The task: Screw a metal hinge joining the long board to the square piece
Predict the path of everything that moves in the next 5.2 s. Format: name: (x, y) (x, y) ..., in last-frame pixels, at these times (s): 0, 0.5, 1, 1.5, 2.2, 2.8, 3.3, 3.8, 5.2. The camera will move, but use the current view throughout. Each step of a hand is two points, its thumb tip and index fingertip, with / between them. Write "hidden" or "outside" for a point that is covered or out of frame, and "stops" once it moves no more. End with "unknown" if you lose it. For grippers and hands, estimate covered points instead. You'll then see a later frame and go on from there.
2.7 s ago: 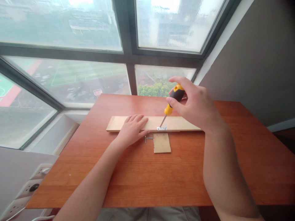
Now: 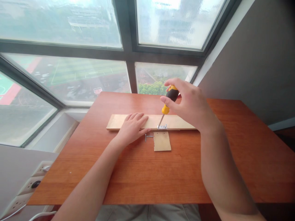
right hand: (166, 99)/(163, 87) (166, 98)/(162, 86) (164, 100)/(161, 86) (164, 100)/(162, 87) (169, 102)/(162, 92) (170, 103)/(160, 90) (171, 102)/(162, 93) (171, 104)/(160, 91) (166, 103)/(159, 94)

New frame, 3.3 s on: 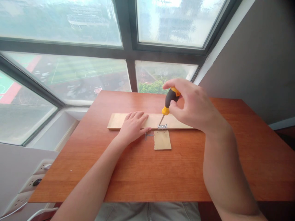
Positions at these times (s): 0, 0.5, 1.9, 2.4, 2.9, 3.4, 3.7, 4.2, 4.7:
yellow and black screwdriver: (168, 106) (167, 105) (166, 106) (168, 105) (176, 104) (179, 103) stops
right hand: (172, 101)/(163, 92) (171, 103)/(161, 89) (167, 102)/(160, 93) (165, 98)/(165, 83) (175, 97)/(172, 80) (178, 96)/(177, 82) stops

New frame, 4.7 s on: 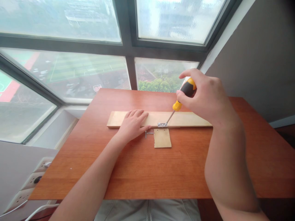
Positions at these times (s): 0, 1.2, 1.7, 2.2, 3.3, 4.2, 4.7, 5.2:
yellow and black screwdriver: (181, 100) (179, 101) (180, 101) (181, 101) (173, 103) stops
right hand: (180, 93)/(178, 79) (178, 95)/(173, 86) (176, 91)/(173, 84) (178, 91)/(175, 80) (171, 94)/(168, 87) (171, 93)/(169, 86) (171, 92)/(173, 87) (175, 103)/(169, 89)

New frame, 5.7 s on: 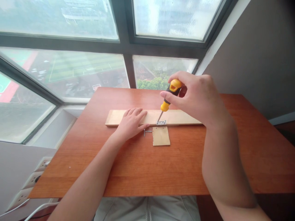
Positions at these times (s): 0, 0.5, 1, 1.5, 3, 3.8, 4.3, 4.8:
yellow and black screwdriver: (168, 101) (168, 101) (167, 100) (165, 101) (183, 92) (184, 93) (181, 95) (180, 93)
left hand: (148, 124)/(147, 114) (149, 124)/(148, 114) (148, 124)/(147, 114) (149, 124)/(148, 114) (156, 121)/(157, 124) (161, 121)/(156, 121) (164, 118)/(153, 124) (155, 122)/(159, 123)
right hand: (164, 94)/(168, 87) (174, 100)/(162, 85) (170, 94)/(160, 83) (165, 97)/(155, 82) (183, 87)/(173, 73) (184, 87)/(174, 73) (181, 89)/(171, 76) (180, 88)/(172, 75)

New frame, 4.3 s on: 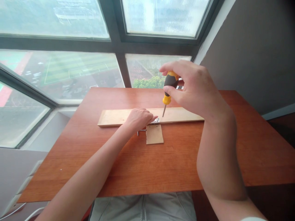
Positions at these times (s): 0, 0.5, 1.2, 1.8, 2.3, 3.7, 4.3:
yellow and black screwdriver: (168, 93) (167, 90) (158, 93) (166, 90) (171, 89) (175, 87) (170, 92)
small metal hinge: (155, 121) (155, 121) (154, 121) (154, 121) (156, 122) (160, 117) (138, 128)
left hand: (157, 117)/(146, 123) (148, 121)/(153, 122) (148, 118)/(150, 119) (147, 117)/(153, 116) (156, 119)/(159, 122) (156, 113)/(156, 114) (137, 121)/(129, 130)
right hand: (168, 87)/(157, 74) (166, 85)/(157, 73) (158, 89)/(149, 74) (166, 86)/(157, 71) (170, 83)/(163, 71) (175, 83)/(168, 71) (168, 87)/(160, 74)

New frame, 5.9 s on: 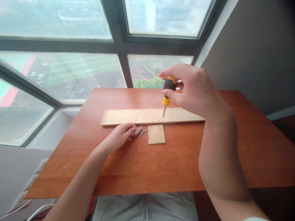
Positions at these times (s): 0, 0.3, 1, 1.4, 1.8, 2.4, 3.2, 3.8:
left hand: (137, 128)/(136, 135) (136, 130)/(137, 135) (135, 131)/(137, 133) (137, 132)/(141, 135) (140, 131)/(144, 134) (141, 130)/(145, 133) (135, 124)/(138, 124) (151, 122)/(149, 113)

